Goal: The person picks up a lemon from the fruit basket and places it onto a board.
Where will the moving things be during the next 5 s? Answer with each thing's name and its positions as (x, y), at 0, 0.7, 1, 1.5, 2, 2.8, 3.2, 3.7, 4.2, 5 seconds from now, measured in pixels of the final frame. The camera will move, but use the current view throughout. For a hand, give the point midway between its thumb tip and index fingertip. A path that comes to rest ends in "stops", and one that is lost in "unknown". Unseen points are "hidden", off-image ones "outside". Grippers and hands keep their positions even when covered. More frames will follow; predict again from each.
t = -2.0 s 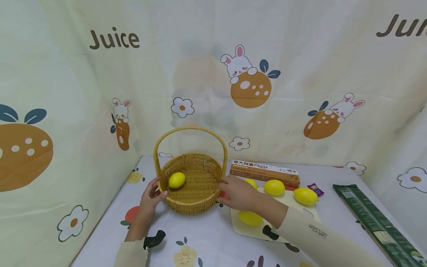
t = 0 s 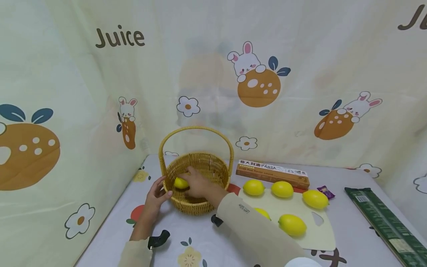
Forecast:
yellow lemon: (181, 182) (187, 185) (190, 183) (201, 180) (211, 180) (228, 185) (241, 186) (266, 189) (297, 193) (328, 217)
right hand: (189, 182) (192, 182) (196, 180) (206, 176) (216, 177) (231, 183) (244, 185) (269, 188) (298, 191) (327, 217)

